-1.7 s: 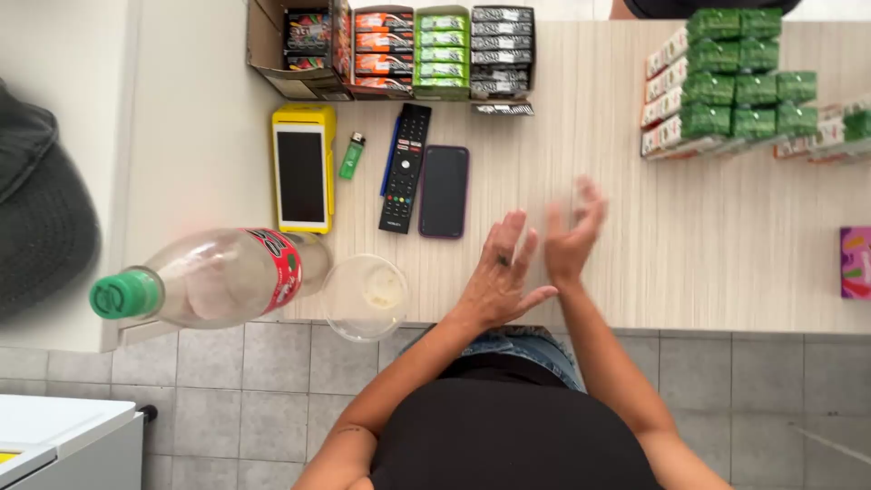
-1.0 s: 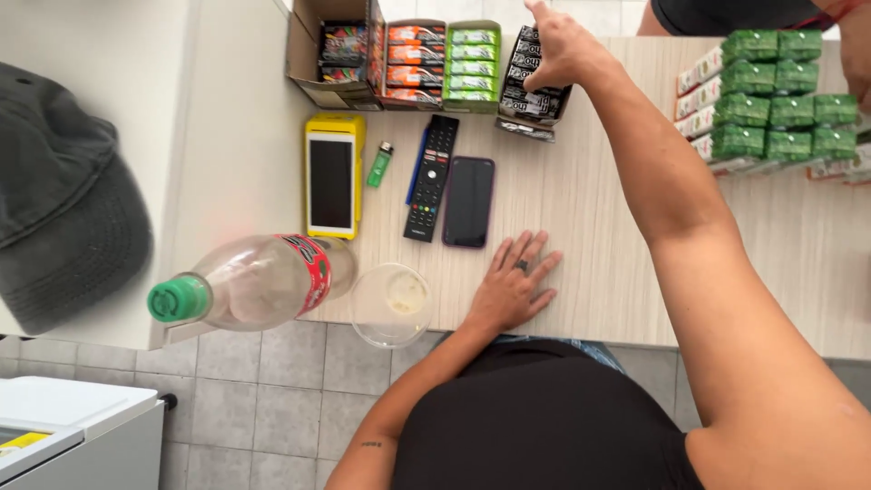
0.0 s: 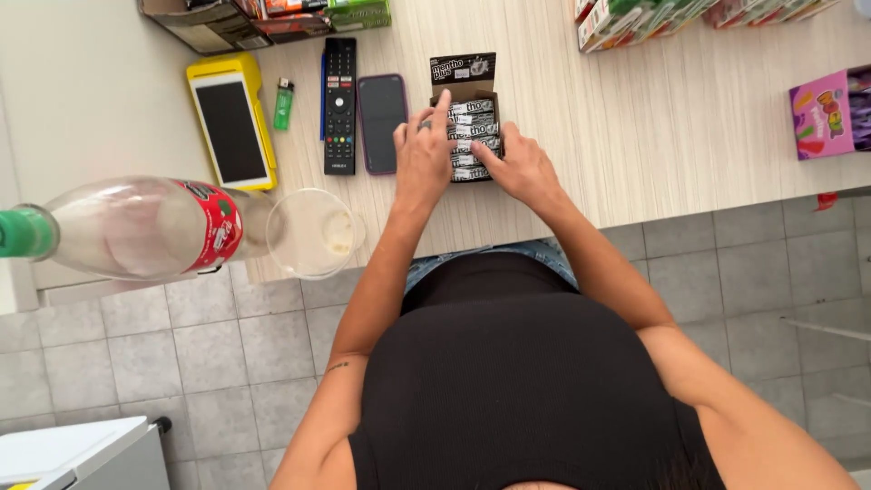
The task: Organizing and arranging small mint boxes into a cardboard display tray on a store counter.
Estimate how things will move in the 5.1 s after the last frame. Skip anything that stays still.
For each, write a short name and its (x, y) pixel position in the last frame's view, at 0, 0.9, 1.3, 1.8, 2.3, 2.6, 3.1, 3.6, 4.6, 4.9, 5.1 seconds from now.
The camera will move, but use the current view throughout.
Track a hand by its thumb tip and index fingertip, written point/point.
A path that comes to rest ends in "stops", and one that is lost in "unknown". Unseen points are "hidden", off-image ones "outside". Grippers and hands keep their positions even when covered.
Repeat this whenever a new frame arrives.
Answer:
black and white mint pack: hidden hidden hidden (491, 119) (534, 106) (534, 99) stops
left hand: (452, 143)/(445, 94) (453, 178)/(428, 125) (443, 164)/(444, 143) (458, 129)/(447, 90) (443, 174)/(455, 152) (448, 178)/(449, 153) (445, 172)/(452, 161) (447, 174)/(453, 159) (475, 188)/(479, 182) (473, 186)/(476, 178) (475, 214)/(488, 202)
right hand: (470, 147)/(504, 151) (548, 86)/(547, 64) (540, 88)/(549, 54) (511, 114)/(507, 95) (545, 108)/(554, 86) (548, 101)/(557, 82) (550, 95)/(555, 81) (543, 97)/(550, 73) (497, 190)/(487, 175) (496, 188)/(484, 171) (498, 205)/(490, 191)

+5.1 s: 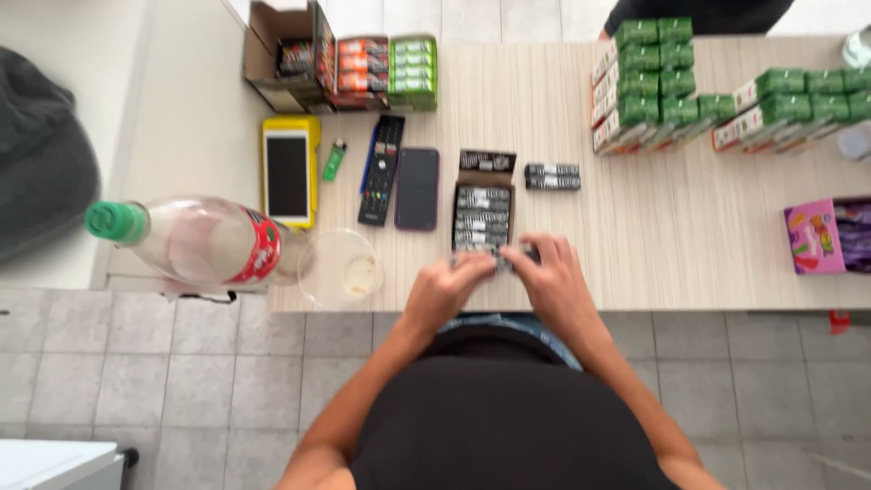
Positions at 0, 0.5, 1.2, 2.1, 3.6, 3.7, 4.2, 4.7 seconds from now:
black and white mint pack: (495, 257) (487, 247) (564, 233) (557, 196) (562, 190) (562, 189) (562, 190) (556, 192)
left hand: (489, 272)/(503, 264) (464, 250)/(477, 242) (485, 252)/(482, 225) (478, 259)/(477, 240) (558, 215)/(570, 139) (558, 214)/(571, 138) (559, 211)/(578, 138) (561, 225)/(571, 126)
right hand: (511, 269)/(505, 255) (498, 258)/(492, 244) (575, 238)/(571, 224) (561, 195)/(561, 191) (591, 192)/(598, 160) (585, 190)/(602, 151) (582, 198)/(595, 151) (598, 197)/(610, 160)

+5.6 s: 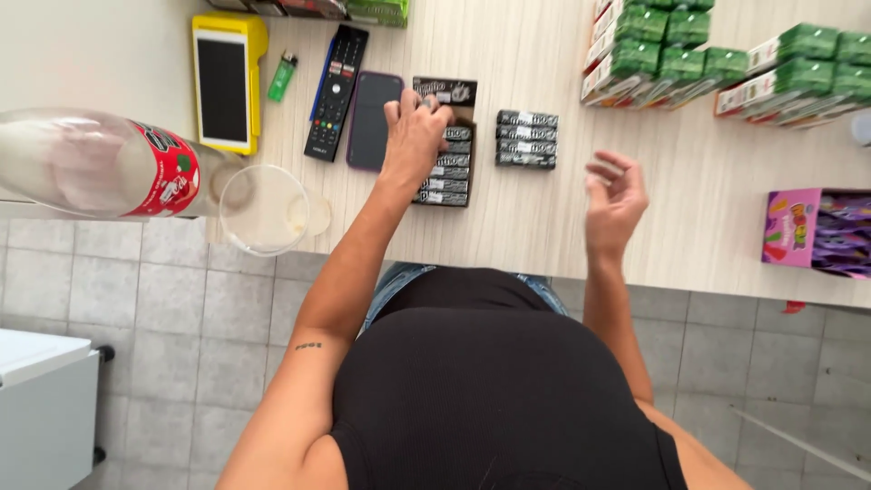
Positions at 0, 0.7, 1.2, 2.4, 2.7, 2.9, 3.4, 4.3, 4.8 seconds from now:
black and white mint pack: (448, 133) (547, 124) (531, 108) (516, 128) stops
black and white mint pack: (448, 147) (448, 147) (448, 147) (533, 72) (528, 97) (528, 98) (527, 115) (526, 130) (526, 140)
black and white mint pack: (446, 161) (446, 161) (446, 161) (446, 161) (446, 161) (446, 161) (443, 164) (449, 150) (498, 174)
left hand: (441, 142)/(445, 126) (475, 157)/(484, 130) (405, 166)/(432, 142) (432, 193)/(442, 168) (404, 189)/(435, 166) (405, 184)/(434, 167) (413, 180)/(432, 170) (421, 159)/(447, 123) (498, 186)/(508, 158)
right hand: (593, 176)/(599, 154) (549, 127)/(550, 111) (566, 109)/(552, 97) (527, 77)/(529, 65) (521, 87)/(519, 83) (522, 89)/(517, 91) (522, 108)/(515, 109) (452, 163)/(450, 145) (504, 182)/(506, 171)

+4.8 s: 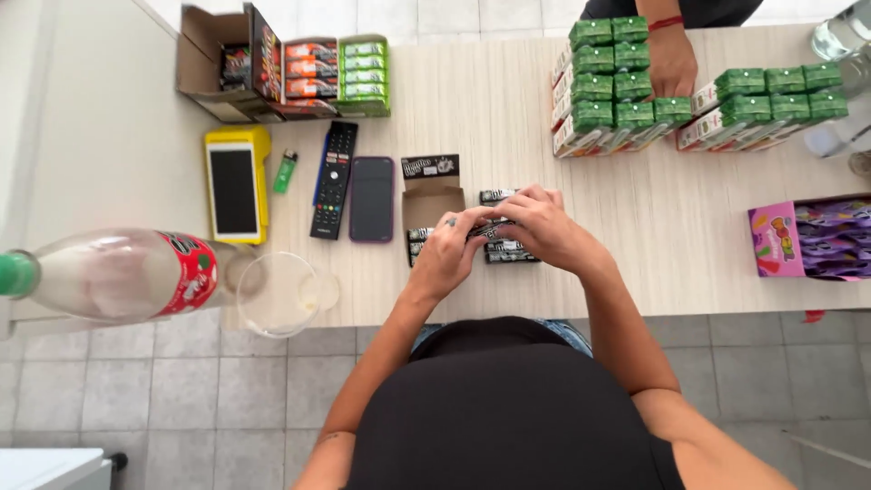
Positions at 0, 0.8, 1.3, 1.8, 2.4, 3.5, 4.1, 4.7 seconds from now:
black and white mint pack: (490, 199) (490, 199) (490, 199) (490, 199) (490, 199) (490, 199) (524, 202) (512, 216)
black and white mint pack: (491, 210) (491, 210) (491, 210) (491, 210) (491, 210) (491, 210) (526, 213) (514, 229)
black and white mint pack: (490, 195) (490, 195) (490, 195) (490, 195) (490, 195) (490, 195) (523, 190) (511, 204)
black and white mint pack: (490, 227) (534, 268) (515, 253) (520, 170) (512, 181) stops
left hand: (491, 239)/(496, 212) (517, 265)/(528, 255) (504, 281)/(506, 220) (464, 287)/(445, 199) (460, 234)/(470, 212) (458, 251)/(459, 251) (525, 194)/(487, 170) (424, 209)/(438, 188)
right hand: (497, 234)/(496, 223) (555, 285)/(544, 270) (532, 268)/(519, 249) (537, 174)/(527, 161) (555, 174)/(530, 169) (599, 194)/(579, 189) (568, 173)/(544, 160) (601, 177)/(584, 168)

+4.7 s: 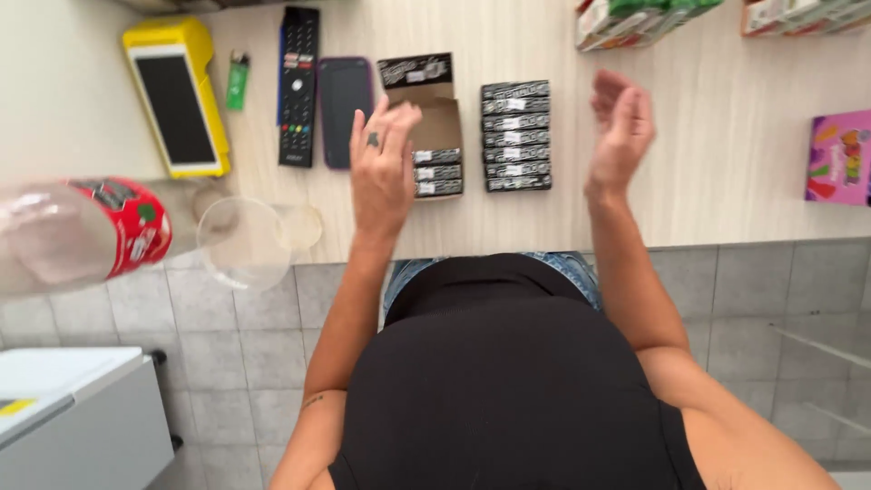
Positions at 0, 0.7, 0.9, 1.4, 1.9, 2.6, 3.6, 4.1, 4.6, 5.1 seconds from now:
black and white mint pack: (433, 157) (446, 158) (510, 95) (517, 87) stops
black and white mint pack: (433, 173) (433, 173) (433, 173) (433, 173) (430, 172) (479, 211) (498, 235) (512, 154) (572, 148) (555, 192)
left hand: (405, 139)/(419, 112) (424, 158)/(443, 133) (389, 173)/(418, 135) (408, 185)/(416, 157) (416, 183)/(415, 165) (463, 224)/(466, 192) (518, 264)/(513, 238) (471, 219)/(482, 203) (490, 236)/(491, 239) (428, 230)/(422, 177)
right hand: (630, 92)/(610, 77) (460, 168)/(452, 148) (524, 100)/(523, 81) (523, 100)/(518, 75) (513, 109)/(519, 63) (488, 213)/(482, 196) (498, 205)/(489, 205) (531, 154)/(531, 141) (569, 156)/(585, 139) (564, 192)/(572, 179)

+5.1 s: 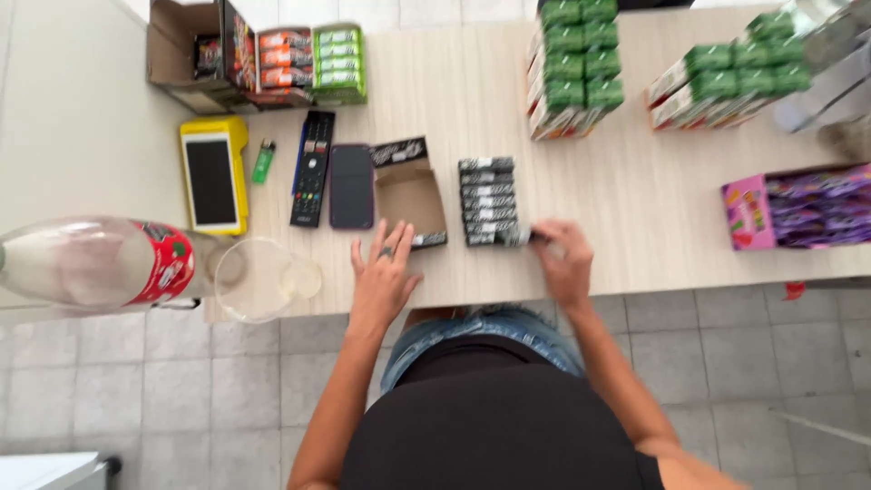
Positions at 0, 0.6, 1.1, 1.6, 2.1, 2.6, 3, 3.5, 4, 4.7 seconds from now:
black cardboard Mentho Plus display tray: (410, 203) (405, 201) (400, 200) (400, 200) (411, 215) (403, 170) (414, 167) stops
black and white mint pack: (486, 165) (486, 165) (486, 165) (486, 165) (486, 165) (486, 165) (486, 165) (483, 163) (419, 181) (420, 200)
black and white mint pack: (523, 237) (483, 178) (484, 177) (477, 172) stops
black and white mint pack: (422, 240) (422, 240) (414, 239) (405, 216) (447, 155) (422, 188) (413, 202) (416, 208) stops
left hand: (418, 277)/(412, 229) (406, 249)/(419, 230) (415, 248)/(415, 232) (405, 226)/(401, 211) (398, 263)/(397, 258) (401, 217)/(395, 220) (397, 212)/(399, 211) (380, 215)/(406, 202) (390, 209)/(406, 201) (378, 216)/(410, 198)
right hand: (530, 237)/(535, 225) (499, 181)/(499, 166) (499, 181)/(503, 162) (432, 224)/(425, 205) (469, 159)/(467, 147) (434, 193)/(430, 183) (440, 200)/(434, 207) (488, 170)/(481, 148) (420, 183)/(418, 174) (494, 188)/(485, 173)

